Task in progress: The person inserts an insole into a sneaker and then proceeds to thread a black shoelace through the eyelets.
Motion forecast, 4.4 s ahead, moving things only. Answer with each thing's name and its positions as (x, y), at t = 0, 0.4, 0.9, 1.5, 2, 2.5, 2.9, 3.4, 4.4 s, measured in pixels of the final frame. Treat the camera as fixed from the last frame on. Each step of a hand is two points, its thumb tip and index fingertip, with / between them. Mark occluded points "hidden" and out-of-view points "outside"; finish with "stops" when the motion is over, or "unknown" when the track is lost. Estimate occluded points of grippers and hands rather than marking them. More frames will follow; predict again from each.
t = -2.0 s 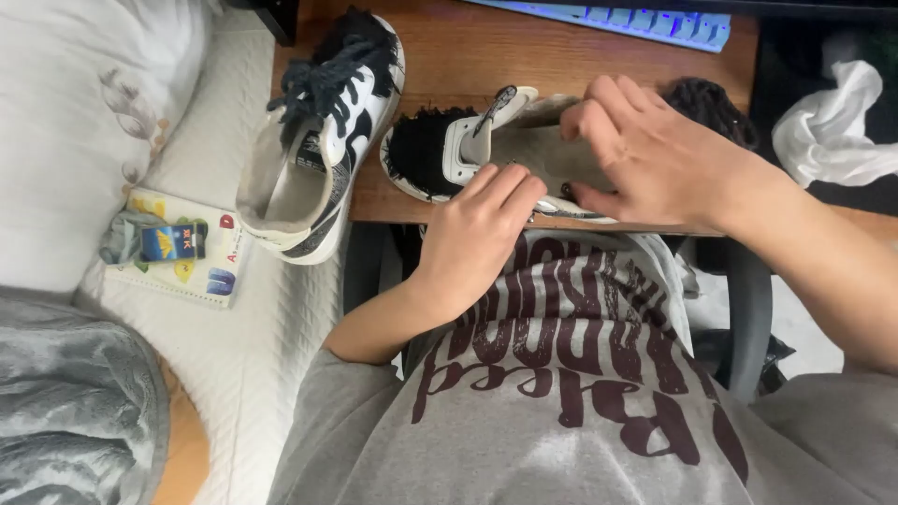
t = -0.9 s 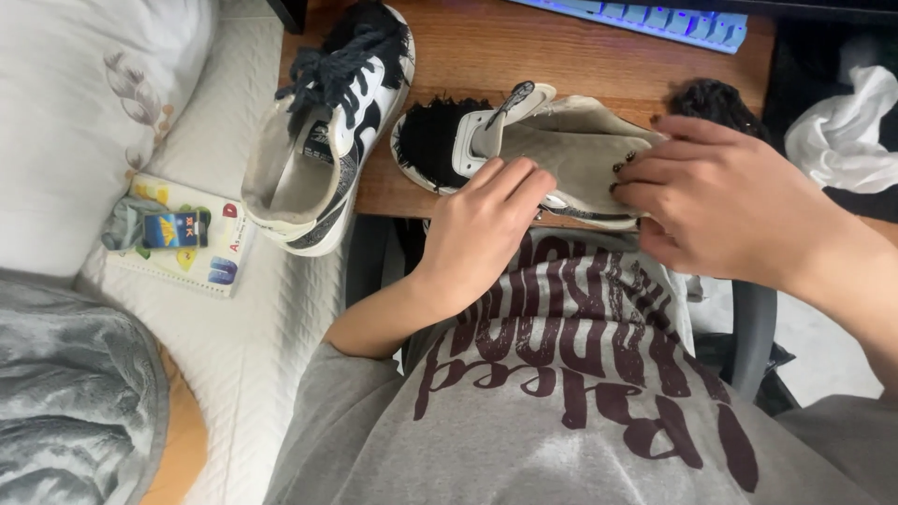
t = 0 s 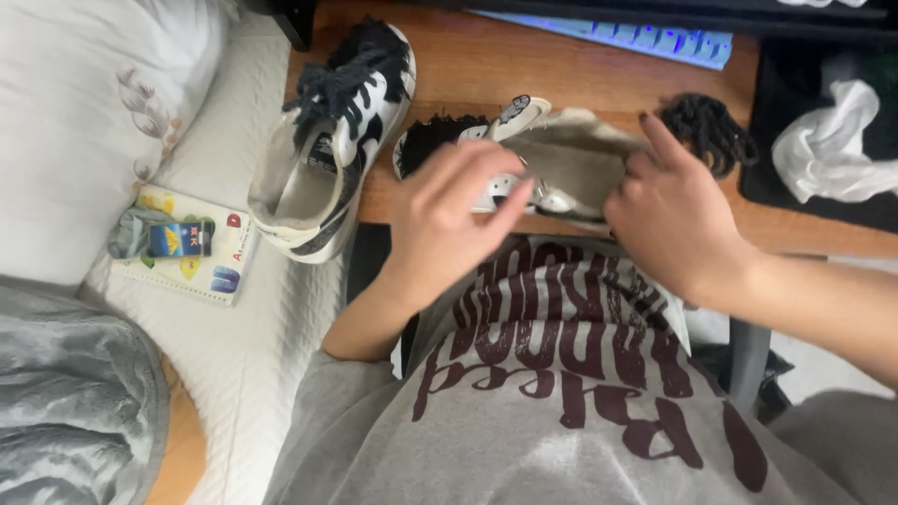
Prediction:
black and white unlaced sneaker: (533, 161) (537, 161) (534, 163) (516, 146) (517, 145) (516, 141) (498, 134) stops
white wipe: (833, 149) (833, 149) (833, 149) (833, 149) (833, 149) (813, 137) (654, 167) (499, 101) (524, 96)
black shoelace: (706, 130) (706, 130) (706, 130) (706, 130) (706, 130) (706, 130) (706, 130) (703, 138) (704, 153)
beige insole: (572, 168) (559, 160) (546, 163) (522, 81) (514, 64) (491, 69) (480, 67) stops
left hand: (527, 178)/(519, 167) (532, 177)/(503, 91) (538, 190)/(518, 113) (527, 175)/(486, 96) (523, 128)/(493, 91) (499, 115)/(494, 111) (602, 228)/(587, 124) (461, 127)/(482, 80) (471, 115)/(512, 65)
right hand: (634, 207)/(651, 223) (594, 234)/(612, 180) (588, 215)/(545, 182) (581, 104)/(545, 125) (667, 55)/(655, 57) (791, 163)/(819, 131) (701, 203)/(693, 172) (771, 156)/(765, 131) (845, 106)/(854, 103)

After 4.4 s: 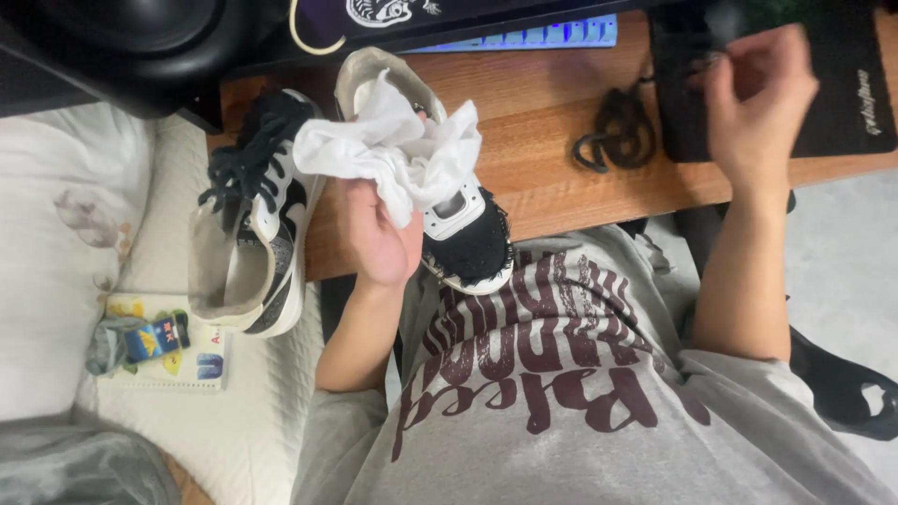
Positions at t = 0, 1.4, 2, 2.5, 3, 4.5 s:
white wipe: (393, 147) (458, 171) (500, 205) (485, 221) (493, 206) (492, 199)
black shoelace: (620, 130) (522, 177) (539, 182) (522, 178) (523, 172) (532, 184)
left hand: (367, 168)/(391, 113) (450, 206)/(477, 113) (522, 202)/(522, 185) (510, 202)/(522, 207) (506, 201)/(522, 171) (507, 193)/(516, 158)
right hand: (728, 58)/(734, 54) (494, 167)/(509, 170) (523, 179)/(526, 176) (520, 186)/(522, 178) (532, 160)/(533, 143) (620, 122)/(576, 194)

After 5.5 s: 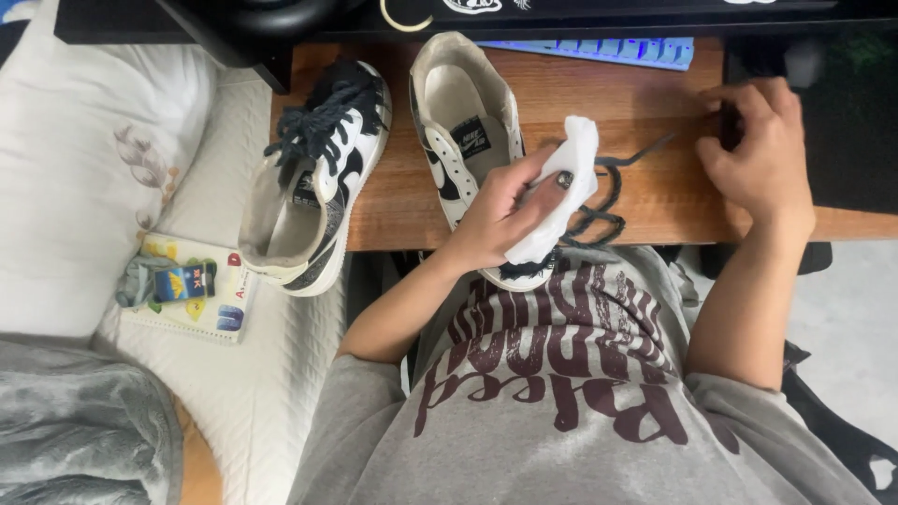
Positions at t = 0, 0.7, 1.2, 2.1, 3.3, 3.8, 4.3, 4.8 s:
black shoelace: (606, 194) (608, 203) (638, 174) (635, 159) (643, 147) (641, 179) (657, 154) (655, 165)
left hand: (565, 190)/(584, 162) (573, 196)/(585, 170) (572, 194)/(584, 177) (555, 184)/(573, 190) (554, 183)/(577, 169) (566, 194)/(582, 177) (568, 195)/(584, 175) (569, 191)/(584, 170)
right hand: (717, 141)/(708, 98) (634, 147)/(633, 190) (775, 72)/(734, 141) (691, 92)/(705, 102) (579, 197)/(576, 198) (730, 118)/(707, 182) (629, 122)/(701, 159) (716, 120)/(646, 170)

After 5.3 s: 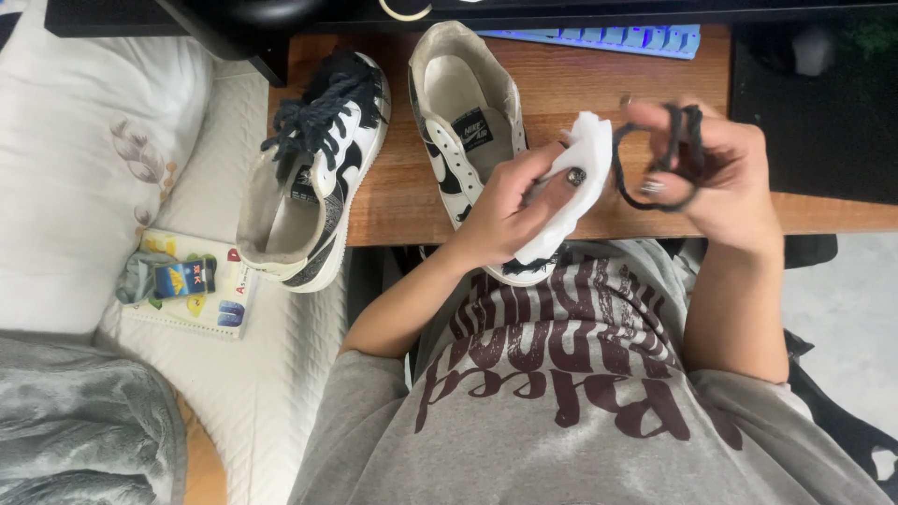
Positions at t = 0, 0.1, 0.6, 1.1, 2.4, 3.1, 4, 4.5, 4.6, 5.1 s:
white wipe: (578, 182) (578, 181) (577, 184) (569, 180) (576, 181) (577, 182) (481, 163) (486, 177) (488, 180) (498, 160)
black shoelace: (664, 157) (659, 150) (679, 150) (653, 169) (646, 156) (689, 143) (633, 144) (613, 139) (614, 138) (628, 145)
left hand: (576, 186)/(593, 156) (576, 187)/(588, 153) (574, 185)/(590, 159) (572, 182)/(586, 162) (572, 185)/(579, 140) (575, 184)/(589, 157) (462, 163)/(468, 121) (489, 173)/(492, 131) (491, 176)/(501, 135) (492, 172)/(529, 143)
right hand: (644, 182)/(638, 117) (627, 153)/(638, 102) (815, 57)/(759, 71) (638, 213)/(682, 224) (621, 174)/(640, 171) (762, 82)/(752, 86) (611, 141)/(570, 140) (614, 116)/(600, 117) (617, 115)/(602, 118) (620, 118)/(613, 110)

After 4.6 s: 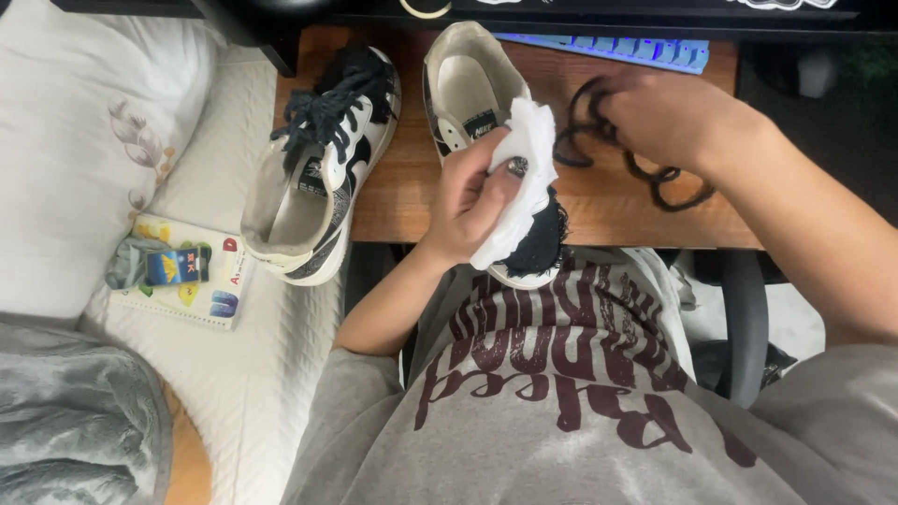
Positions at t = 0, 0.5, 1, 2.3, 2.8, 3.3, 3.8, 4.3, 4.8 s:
white wipe: (523, 180) (545, 160) (548, 172) (846, 89) (819, 125) stops
black shoelace: (624, 147) (639, 154) (639, 150) (619, 147) (619, 147) (658, 147) (665, 118) (668, 145) (663, 145)
left hand: (508, 178)/(522, 138) (514, 173)/(549, 146) (530, 176)/(554, 164) (507, 158)/(516, 153) (542, 173)/(514, 181) (525, 175)/(516, 188) (519, 186)/(519, 184) stops
right hand: (628, 124)/(613, 126) (632, 127)/(625, 119) (635, 128)/(653, 132) (849, 144)/(825, 123) (672, 130)/(660, 113) (682, 101)/(666, 91) (632, 162)/(605, 152) (558, 189)/(551, 181) (566, 204)/(553, 194)

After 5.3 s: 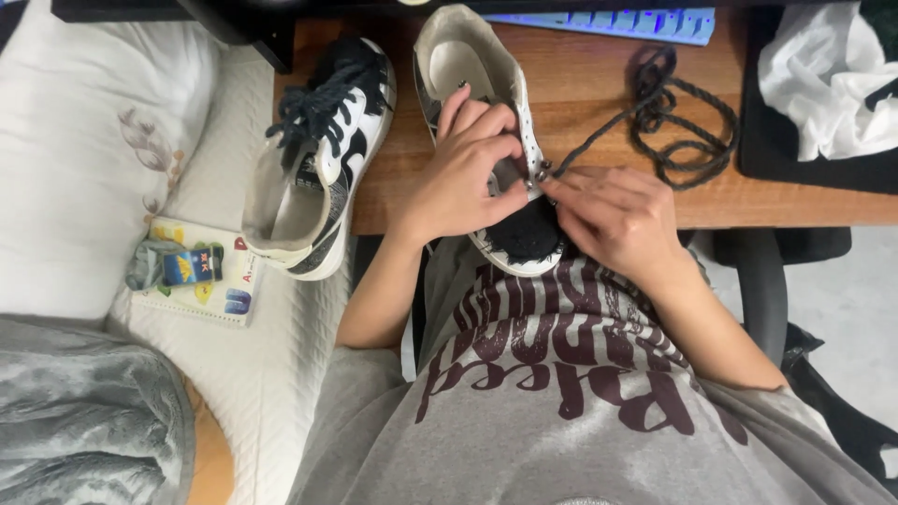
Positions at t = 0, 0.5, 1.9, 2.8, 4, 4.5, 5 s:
black shoelace: (666, 119) (667, 120) (678, 113) (678, 114) (647, 118) (632, 128) (631, 127)
left hand: (528, 184)/(518, 174) (514, 167)/(515, 168) (524, 174)/(518, 164) (501, 167)/(503, 179) (486, 134)/(496, 120) (503, 171)/(505, 148) (516, 176)/(517, 149)
right hand: (553, 200)/(544, 189) (544, 202)/(536, 187) (587, 168)/(591, 129) outside (756, 124)/(779, 106) (550, 190)/(547, 177) (552, 193)/(558, 197)

